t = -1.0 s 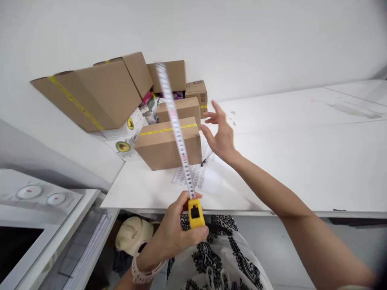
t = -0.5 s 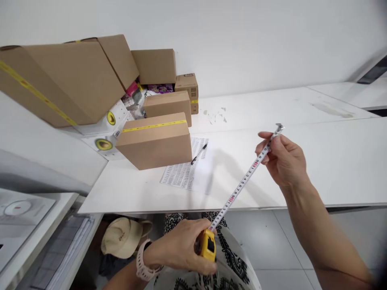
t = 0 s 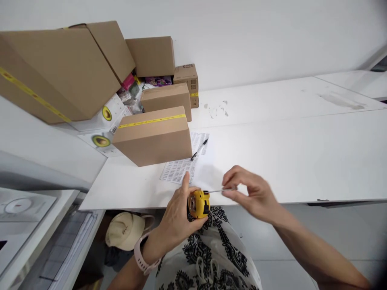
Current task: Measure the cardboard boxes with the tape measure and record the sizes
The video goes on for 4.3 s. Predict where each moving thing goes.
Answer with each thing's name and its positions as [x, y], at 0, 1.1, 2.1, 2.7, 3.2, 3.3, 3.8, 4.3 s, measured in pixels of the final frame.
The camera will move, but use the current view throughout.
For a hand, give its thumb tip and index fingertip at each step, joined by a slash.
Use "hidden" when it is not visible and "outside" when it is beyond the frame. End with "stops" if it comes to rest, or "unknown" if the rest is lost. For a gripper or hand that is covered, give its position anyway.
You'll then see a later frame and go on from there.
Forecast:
yellow tape measure: [199, 204] [156, 167] stops
black and white pen: [200, 150] [200, 150] [244, 164] [247, 147] [257, 145] [268, 146] [259, 151] [253, 149]
printed paper sheet: [187, 161] [192, 163] [219, 183] [227, 175] stops
left hand: [203, 215]/[186, 173] [162, 171]/[158, 161] [218, 166]/[215, 151] [223, 161]/[218, 148] [229, 164]/[222, 147] stops
right hand: [226, 191]/[228, 193] [203, 172]/[200, 164] [240, 184]/[231, 175] [244, 145]/[236, 142] [246, 147]/[250, 146] [254, 141]/[248, 146] [234, 154]/[241, 158] [233, 156]/[242, 160]

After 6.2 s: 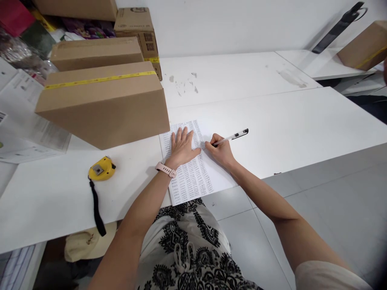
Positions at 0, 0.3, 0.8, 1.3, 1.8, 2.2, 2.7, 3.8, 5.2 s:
yellow tape measure: [102, 169] [102, 169] [102, 169] [102, 169] [102, 169] [102, 169] [102, 169] [104, 170] [120, 190]
black and white pen: [227, 139] [228, 138] [228, 138] [229, 138] [229, 137] [229, 137] [229, 136] [203, 163] [203, 163]
right hand: [206, 144]/[214, 147] [207, 143]/[214, 147] [208, 143]/[215, 146] [208, 143]/[215, 147] [208, 143]/[215, 146] [209, 143]/[216, 145] [209, 143]/[216, 146] [211, 139]/[205, 135] [165, 156]/[170, 153]

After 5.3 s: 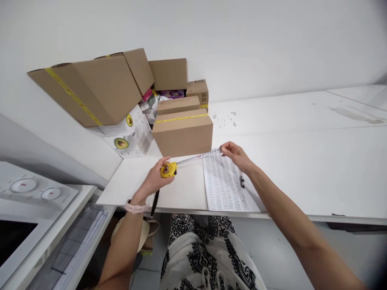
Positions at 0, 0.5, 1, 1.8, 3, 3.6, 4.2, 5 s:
yellow tape measure: [168, 169] [157, 154] [151, 155] [147, 148] [149, 147] [210, 204] [208, 219] [207, 215]
cardboard box with yellow tape stripe: [183, 132] [182, 132] [196, 142] [194, 157] stops
left hand: [174, 178]/[170, 158] [163, 159]/[161, 150] [156, 154]/[156, 161] [156, 142]/[155, 150] [155, 146]/[154, 148] [209, 185]/[214, 185] [200, 197]/[206, 188] [204, 197]/[209, 193]
right hand: [220, 150]/[221, 151] [211, 136]/[213, 138] [223, 123]/[230, 129] [221, 137]/[226, 138] [223, 130]/[226, 133] [190, 127]/[192, 125] [195, 129]/[193, 130] [190, 107]/[195, 109]

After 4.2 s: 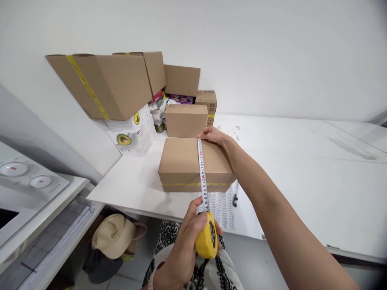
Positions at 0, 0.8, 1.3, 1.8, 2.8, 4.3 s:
yellow tape measure: [207, 235] [208, 231] [160, 195] [142, 174] [240, 265] [250, 278]
cardboard box with yellow tape stripe: [197, 164] [197, 164] [198, 163] [194, 171] [168, 138] [168, 138]
left hand: [203, 210]/[208, 201] [207, 211]/[210, 207] [155, 188]/[158, 180] [127, 163]/[138, 159] [228, 234]/[236, 233] [250, 250]/[248, 233]
right hand: [203, 138]/[200, 138] [203, 117]/[207, 118] [234, 179]/[229, 169] [229, 160]/[231, 147] [194, 143]/[193, 146] [201, 132]/[210, 129]

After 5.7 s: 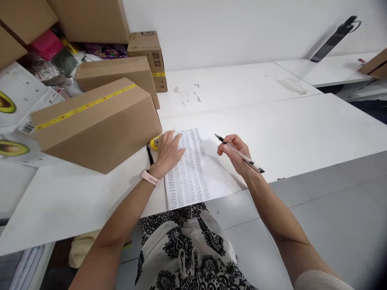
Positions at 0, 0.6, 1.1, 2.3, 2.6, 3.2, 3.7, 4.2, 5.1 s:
black and white pen: [239, 153] [229, 148] [224, 147] stops
left hand: [182, 148]/[182, 137] [195, 156]/[197, 144] [196, 156]/[196, 145] [196, 156]/[197, 145] [196, 156]/[197, 146] stops
right hand: [223, 143]/[223, 142] [201, 148]/[210, 153] [203, 150]/[211, 155] [203, 149]/[210, 152] [205, 151]/[213, 154] stops

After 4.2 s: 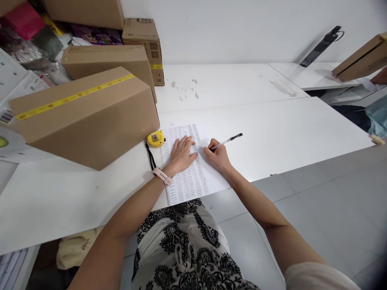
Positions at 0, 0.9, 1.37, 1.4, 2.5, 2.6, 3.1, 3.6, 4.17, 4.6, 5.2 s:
yellow tape measure: [155, 139] [155, 139] [155, 139] [155, 139] [155, 139] [155, 139] [155, 139] [158, 137] [117, 173] [109, 200] [59, 177]
black and white pen: [224, 143] [225, 142] [225, 143] [225, 143] [225, 142] [225, 142] [217, 153] [195, 162] stops
left hand: [195, 154]/[196, 146] [195, 154]/[196, 146] [195, 153]/[196, 146] [195, 153]/[196, 146] [195, 154]/[196, 145] [195, 154]/[196, 146] [195, 154]/[196, 146] [169, 140]/[163, 130] [136, 173]/[110, 150] [135, 198]/[107, 168] [76, 178]/[70, 162]
right hand: [205, 149]/[211, 151] [205, 149]/[211, 151] [206, 149]/[212, 151] [206, 149]/[212, 151] [207, 149]/[212, 151] [207, 149]/[212, 151] [211, 142]/[208, 140] [214, 144]/[207, 136] [194, 144]/[188, 140] [120, 190]/[131, 177] [154, 103]/[161, 111]

